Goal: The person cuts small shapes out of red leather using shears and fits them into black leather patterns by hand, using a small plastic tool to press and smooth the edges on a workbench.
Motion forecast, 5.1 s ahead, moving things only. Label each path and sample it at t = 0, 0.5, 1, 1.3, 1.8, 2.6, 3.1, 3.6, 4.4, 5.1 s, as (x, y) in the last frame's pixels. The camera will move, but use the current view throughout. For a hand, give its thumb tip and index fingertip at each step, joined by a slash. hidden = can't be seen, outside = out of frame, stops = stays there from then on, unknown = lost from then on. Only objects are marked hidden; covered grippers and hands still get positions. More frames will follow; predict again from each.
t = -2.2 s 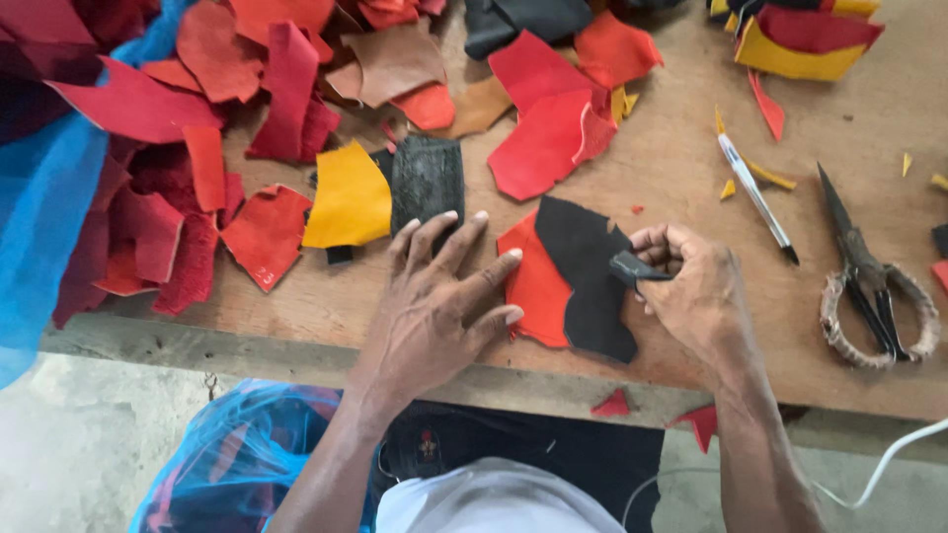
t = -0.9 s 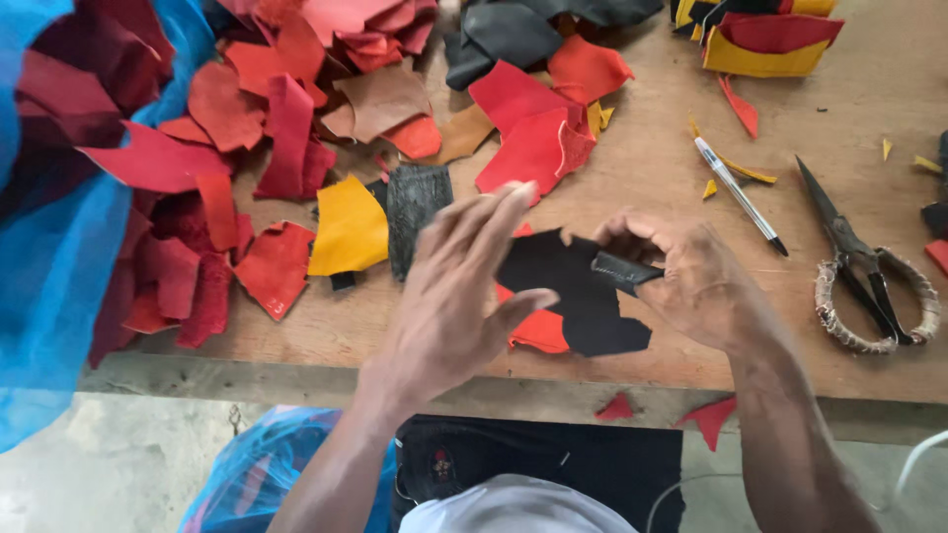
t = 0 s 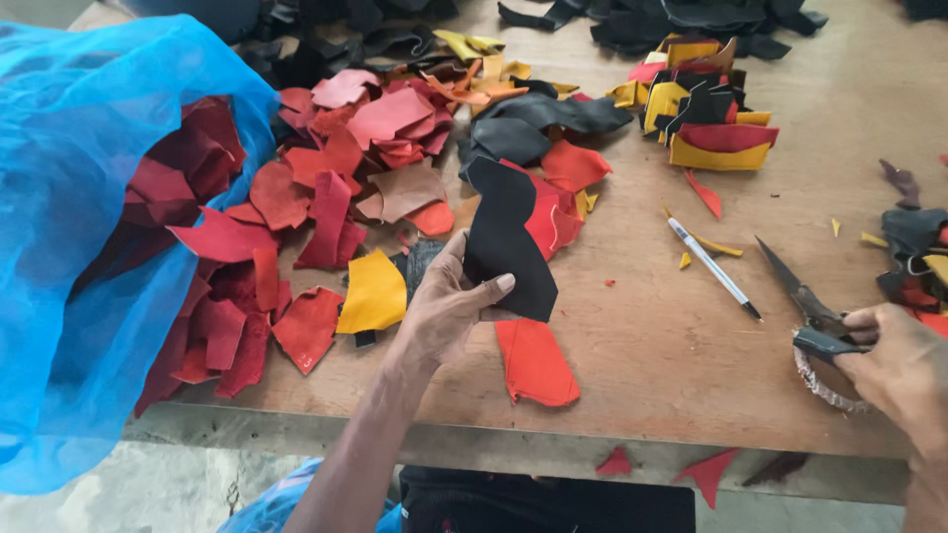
black leather piece: (507, 240) (506, 222) (530, 151) (549, 158) (555, 170) (560, 173) (559, 172) (564, 180) (578, 196) (595, 223)
shears with wrapped handles: (815, 311) (858, 318) (641, 372) (623, 358) (619, 358) (620, 362) (615, 359) (613, 356) (620, 355) (633, 345)
left hand: (512, 278)/(504, 237) (519, 271)/(502, 218) (557, 219)/(531, 153) (579, 227)/(550, 155) (584, 236)/(555, 167) (588, 242)/(562, 165) (584, 243)/(559, 169) (585, 247)/(560, 170) (598, 270)/(579, 189) (613, 295)/(593, 215)
right hand: (838, 354)/(854, 327) (869, 345)/(880, 337) (622, 362)/(616, 369) (612, 382)/(609, 357) (603, 359)/(608, 353) (592, 367)/(607, 359) (590, 367)/(608, 368) (588, 371)/(605, 374) (592, 364)/(604, 365) (602, 350)/(605, 330)

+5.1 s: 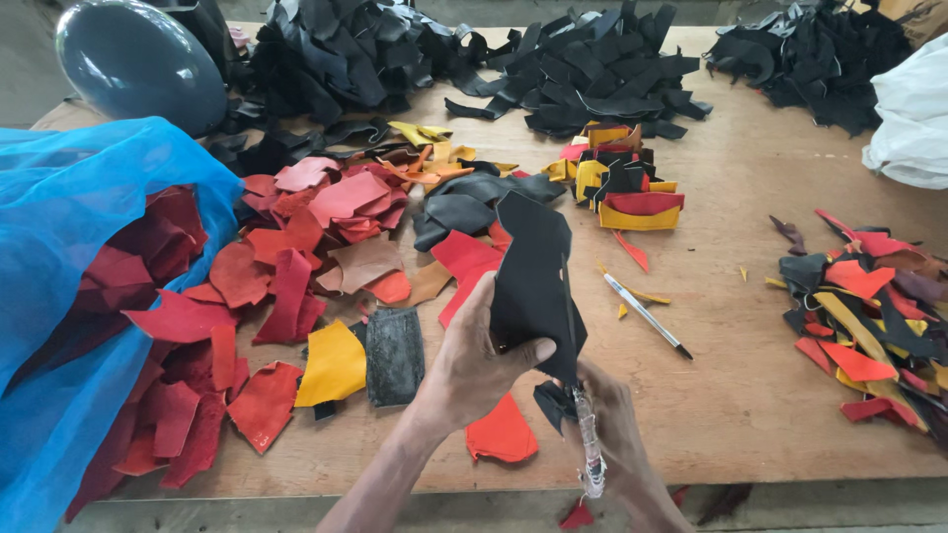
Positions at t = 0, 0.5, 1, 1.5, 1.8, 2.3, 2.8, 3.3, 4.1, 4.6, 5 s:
black leather piece: (533, 281) (539, 289) (536, 300) (558, 324) (573, 337) (538, 315) (558, 400) (558, 400) (531, 385) stops
shears with wrapped handles: (581, 389) (580, 393) (574, 408) (593, 418) (604, 409) (690, 365) (712, 367) stops
orange-red leather piece with traced outline: (501, 429) (501, 429) (501, 429) (501, 429) (501, 429) (501, 429) (501, 429) (501, 429) (487, 394) stops
left hand: (553, 342)/(532, 275) (559, 352)/(537, 276) (543, 289)/(525, 267) (566, 311)/(549, 282) (584, 323)/(569, 281) (549, 313)/(546, 272) (539, 336)/(557, 328) (489, 361)/(487, 317) (479, 442)/(456, 337) stops
right hand: (555, 398)/(556, 379) (561, 405)/(558, 384) (550, 410)/(554, 405) (560, 391)/(557, 382) (572, 396)/(562, 367) (683, 385)/(705, 390) (743, 405)/(756, 390) (630, 449)/(614, 390) (573, 401)/(551, 356) stops

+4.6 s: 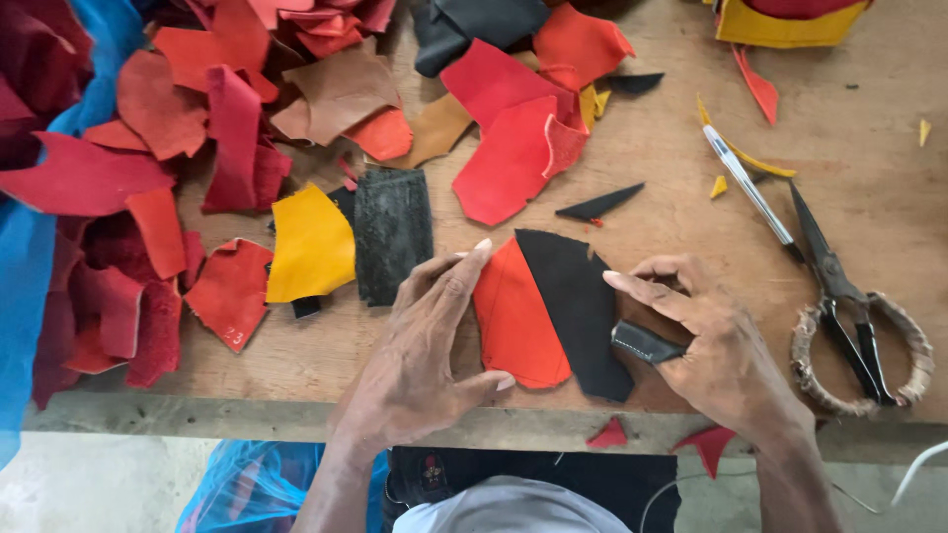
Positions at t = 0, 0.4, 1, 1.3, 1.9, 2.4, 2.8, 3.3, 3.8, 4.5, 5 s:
black leather piece: (575, 308) (577, 308) (608, 368) stops
orange-red leather piece with traced outline: (518, 318) (519, 317) (500, 303) stops
black rectangular template: (394, 234) (394, 234) (394, 234) (389, 233) (497, 263) (552, 301) (550, 308) (553, 310) (554, 312) (551, 319) (550, 323)
yellow leather piece: (311, 244) (311, 244) (298, 239) (284, 233) (287, 251) stops
left hand: (506, 390)/(480, 244) (508, 387)/(479, 238) (406, 276)/(322, 210) (416, 279)/(339, 211) (482, 308)/(450, 239) (402, 296)/(375, 249) (384, 324)/(351, 275) (473, 347)/(427, 259) (490, 350)/(442, 247) (488, 352)/(447, 247) (490, 356)/(454, 255)
right hand: (625, 340)/(612, 276) (630, 341)/(610, 273) (666, 331)/(629, 276) (652, 323)/(631, 270) (629, 286)/(613, 235) (603, 331)/(593, 292) (583, 333)/(593, 292) (583, 338)/(596, 294) (595, 327)/(600, 280) (589, 288)/(587, 260) (592, 302)/(591, 260)

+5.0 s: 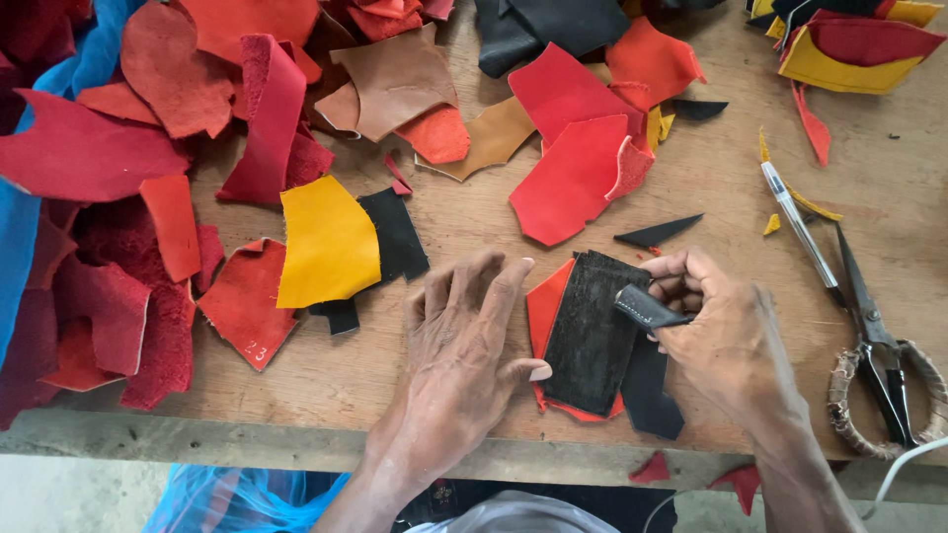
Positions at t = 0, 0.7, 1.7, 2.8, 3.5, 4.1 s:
black leather piece: (646, 385) (646, 385) (646, 385) (644, 352) (638, 354) (626, 356)
orange-red leather piece with traced outline: (545, 311) (545, 311) (557, 276) (538, 331) (548, 281) (534, 294)
left hand: (547, 373)/(519, 261) (543, 365)/(574, 320) (554, 382)/(576, 319) (556, 436)/(626, 349) (538, 426)/(630, 353) (531, 402)/(621, 329)
right hand: (643, 317)/(645, 272) (630, 309)/(640, 272) (689, 353)/(709, 271) (681, 442)/(679, 388) (676, 449)/(673, 388) (676, 457)/(674, 389)

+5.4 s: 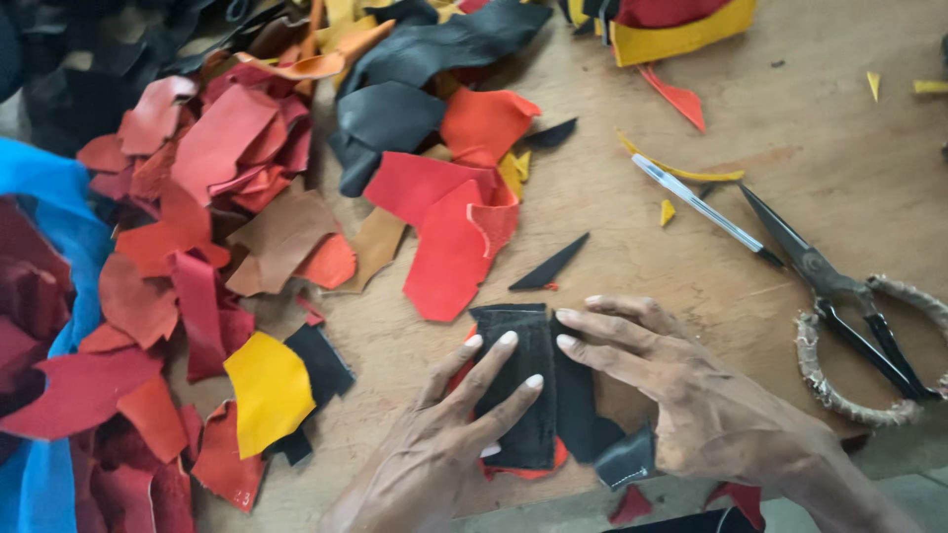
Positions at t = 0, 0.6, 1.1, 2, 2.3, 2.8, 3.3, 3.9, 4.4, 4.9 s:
black leather piece: (575, 392) (568, 381) (573, 392) (581, 370) (577, 398) (573, 366) (568, 371) (577, 380) (572, 378) (573, 395)
orange-red leather piece with traced outline: (467, 363) (463, 355) (462, 364) (469, 364) (473, 360) (499, 456) (475, 411) (478, 393) (482, 366) (473, 353)
left hand: (494, 477)/(533, 390) (510, 481)/(544, 382) (515, 481)/(539, 389) (514, 445)/(543, 393) (502, 444)/(526, 387) (456, 430)/(488, 360) (478, 439)/(490, 379) (490, 442)/(509, 375) (484, 434)/(508, 377) (500, 451)/(518, 374)
right hand: (617, 456)/(565, 345) (620, 437)/(564, 341) (610, 453)/(565, 345) (609, 410)/(551, 352) (589, 414)/(542, 337) (578, 415)/(527, 336) (569, 426)/(520, 354) (574, 424)/(524, 352) (570, 425)/(521, 353) (607, 385)/(552, 322)

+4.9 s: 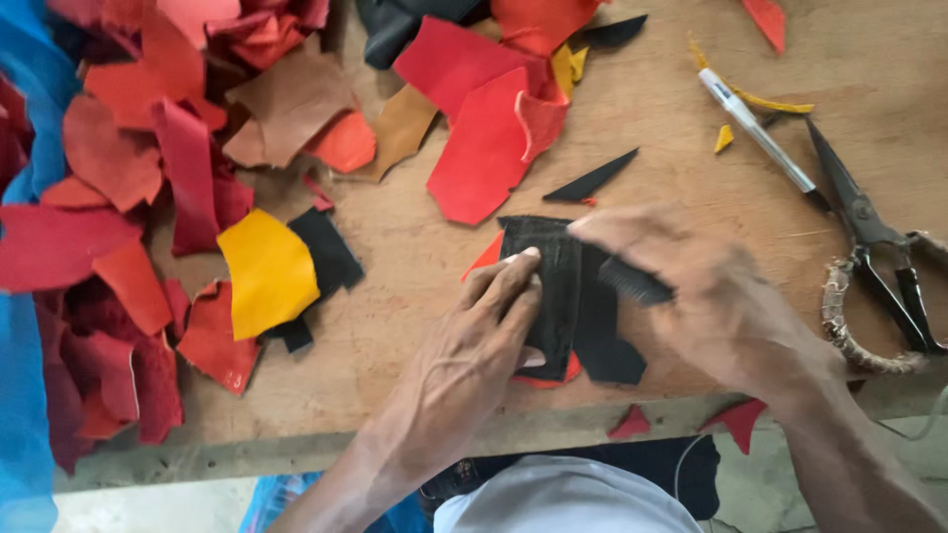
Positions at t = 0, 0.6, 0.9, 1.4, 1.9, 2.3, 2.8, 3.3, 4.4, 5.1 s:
black leather piece: (598, 311) (611, 303) (610, 301) (612, 281) (603, 293) (614, 295) (614, 295) (606, 283) (608, 293) (609, 277)
black rectangular template: (541, 296) (546, 295) (544, 295) (544, 299) (543, 298) (545, 307) (541, 306) (550, 279) (551, 310) (557, 291)
left hand: (511, 362)/(541, 283) (532, 384)/(585, 295) (528, 387)/(576, 299) (515, 367)/(572, 304) (515, 368)/(572, 303) (512, 383)/(577, 313) (529, 386)/(581, 298) (543, 383)/(586, 281) (527, 401)/(581, 315) (547, 384)/(588, 295)
right hand: (635, 304)/(587, 228) (649, 397)/(644, 270) (712, 410)/(665, 258) (696, 355)/(691, 237) (646, 339)/(614, 224) (681, 291)/(607, 175) (622, 305)/(574, 152) (648, 395)/(636, 318) (638, 390)/(636, 326) (644, 377)/(627, 314)

